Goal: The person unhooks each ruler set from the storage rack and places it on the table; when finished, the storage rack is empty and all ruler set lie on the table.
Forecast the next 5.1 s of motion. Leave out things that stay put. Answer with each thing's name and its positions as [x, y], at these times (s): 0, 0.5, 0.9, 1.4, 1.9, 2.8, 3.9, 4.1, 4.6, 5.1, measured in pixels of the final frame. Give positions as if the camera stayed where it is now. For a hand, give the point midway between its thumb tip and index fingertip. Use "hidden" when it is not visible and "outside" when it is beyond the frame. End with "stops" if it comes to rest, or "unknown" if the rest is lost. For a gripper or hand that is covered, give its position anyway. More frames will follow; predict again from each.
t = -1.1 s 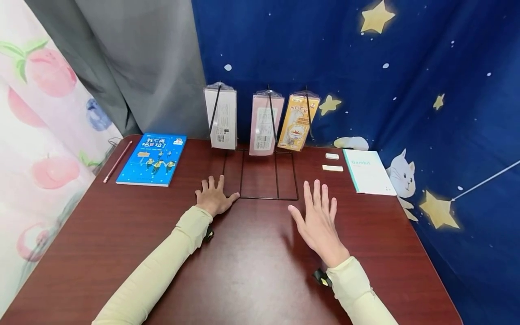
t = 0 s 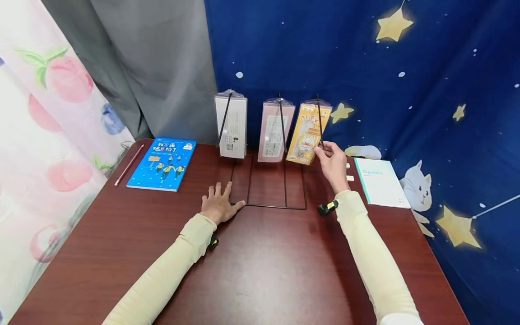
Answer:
yellow duck ruler set: [309, 133] [308, 132] [308, 136] [309, 140] [309, 144] [311, 155] [312, 168] [312, 171] [313, 178] [314, 186]
right hand: [314, 145] [311, 141] [311, 142] [315, 146] [315, 150] [317, 159] [318, 174] [318, 178] [319, 184] [321, 191]

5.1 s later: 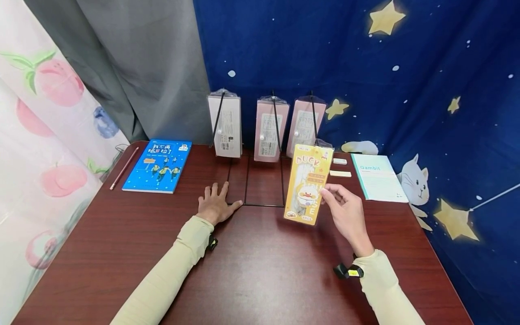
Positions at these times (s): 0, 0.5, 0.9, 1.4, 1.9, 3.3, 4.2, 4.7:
yellow duck ruler set: [308, 184] [311, 188] [314, 198] [341, 213] [366, 231] [370, 240] [349, 227] [349, 227]
right hand: [317, 189] [319, 195] [326, 201] [355, 209] [381, 228] [386, 239] [355, 189] [329, 165]

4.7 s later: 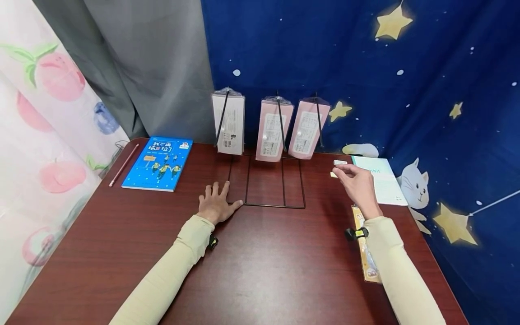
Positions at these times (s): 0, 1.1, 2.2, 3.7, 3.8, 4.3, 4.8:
pink ruler set: [309, 129] [308, 130] [308, 139] [308, 156] [308, 157] [310, 164] [310, 173]
right hand: [331, 167] [313, 134] [312, 140] [314, 157] [315, 159] [316, 166] [316, 175]

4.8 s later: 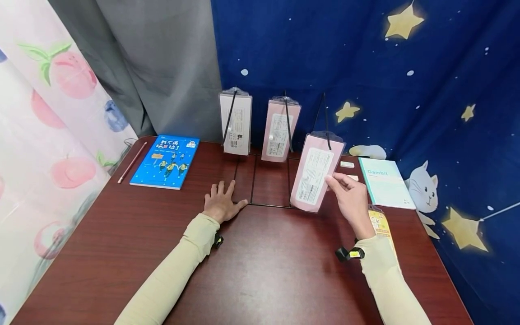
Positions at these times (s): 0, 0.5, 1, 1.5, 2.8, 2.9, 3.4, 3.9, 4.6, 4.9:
pink ruler set: [316, 173] [317, 181] [319, 189] [332, 207] [347, 242] [348, 242] [347, 245] [346, 245] [345, 250] [345, 250]
right hand: [323, 176] [324, 184] [326, 192] [340, 207] [355, 234] [355, 235] [354, 236] [355, 233] [323, 181] [308, 165]

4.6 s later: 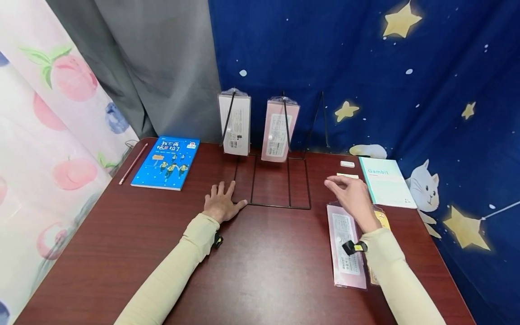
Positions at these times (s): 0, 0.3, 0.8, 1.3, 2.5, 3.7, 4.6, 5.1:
pink ruler set: [279, 131] [279, 131] [279, 131] [279, 132] [280, 147] [280, 165] [282, 181] [281, 187]
right hand: [323, 181] [307, 165] [287, 135] [285, 135] [287, 148] [287, 165] [290, 181] [288, 189]

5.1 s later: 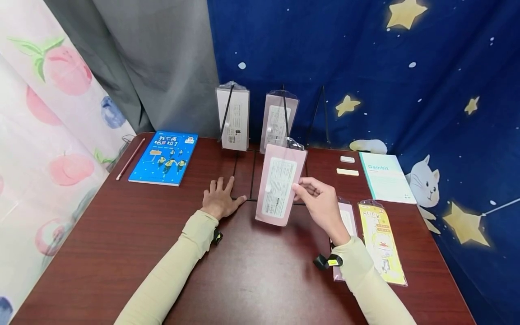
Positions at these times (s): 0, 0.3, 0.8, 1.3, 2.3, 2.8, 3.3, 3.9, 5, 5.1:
pink ruler set: [280, 184] [281, 188] [284, 197] [303, 219] [311, 248] stops
right hand: [288, 186] [289, 190] [293, 198] [312, 215] [318, 238] [318, 239] [319, 239] [317, 221] [295, 152] [293, 149]

